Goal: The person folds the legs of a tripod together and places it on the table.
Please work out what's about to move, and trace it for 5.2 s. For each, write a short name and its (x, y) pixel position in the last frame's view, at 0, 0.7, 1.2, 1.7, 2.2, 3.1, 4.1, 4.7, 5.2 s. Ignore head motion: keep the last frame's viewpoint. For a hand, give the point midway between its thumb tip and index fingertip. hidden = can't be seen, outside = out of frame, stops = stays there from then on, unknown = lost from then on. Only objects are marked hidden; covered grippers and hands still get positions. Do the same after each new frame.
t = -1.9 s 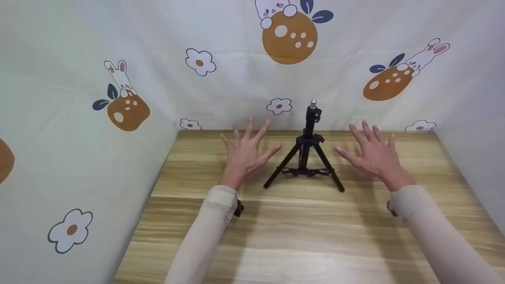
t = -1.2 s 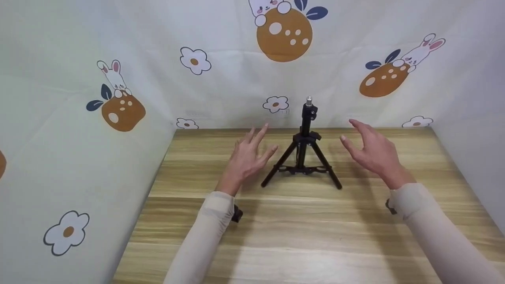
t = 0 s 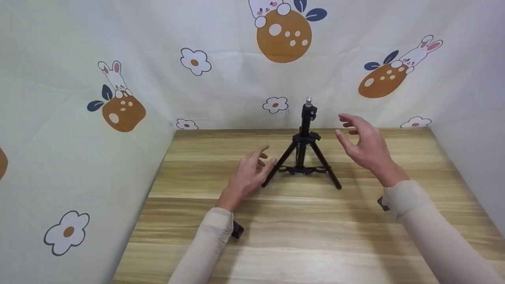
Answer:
left hand: (269, 155) (273, 162) (275, 169) stops
right hand: (334, 127) (331, 123) (327, 123) (321, 123) (313, 121) (309, 116) stops

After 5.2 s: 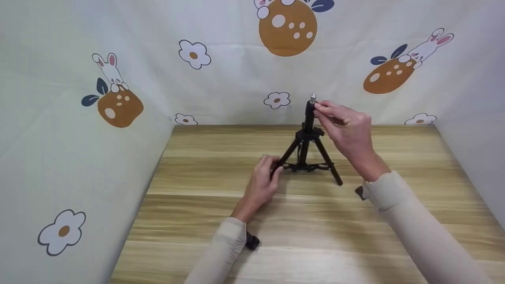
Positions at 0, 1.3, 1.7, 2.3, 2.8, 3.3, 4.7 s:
left hand: (279, 166) (282, 161) (283, 160) (284, 159) stops

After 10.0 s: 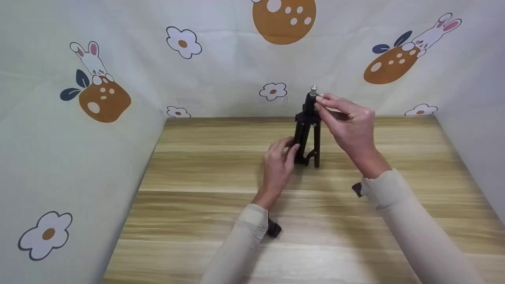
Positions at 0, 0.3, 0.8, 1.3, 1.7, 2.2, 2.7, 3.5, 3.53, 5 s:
right hand: (314, 105) (315, 106) (315, 106) (319, 125) (312, 140) (311, 141) (310, 142) (310, 143) stops

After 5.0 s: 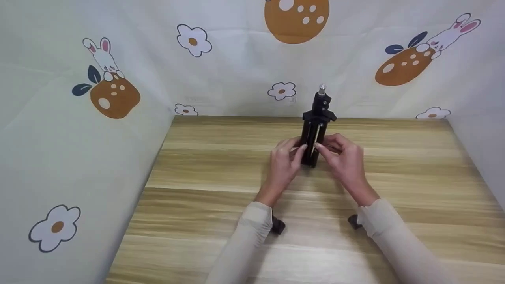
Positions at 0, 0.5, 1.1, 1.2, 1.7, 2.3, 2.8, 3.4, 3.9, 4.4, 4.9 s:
right hand: (315, 145) (314, 148) (311, 152) (311, 153) (312, 150) (321, 134) (319, 136) stops

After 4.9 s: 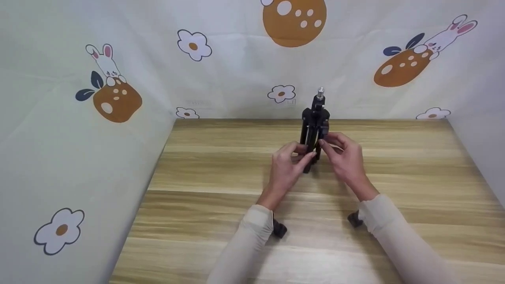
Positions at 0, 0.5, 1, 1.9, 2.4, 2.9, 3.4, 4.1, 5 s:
black tripod: (314, 132) (314, 132) (313, 131) (313, 131) (312, 132) (312, 132) (311, 131) (308, 136) (305, 142)
left hand: (307, 154) (307, 154) (307, 154) (307, 155) (305, 143) (312, 116) (307, 114) (290, 108) (264, 114)
right hand: (317, 141) (316, 142) (316, 142) (314, 157) (311, 160) (309, 160) (310, 160) (324, 158) (334, 157)

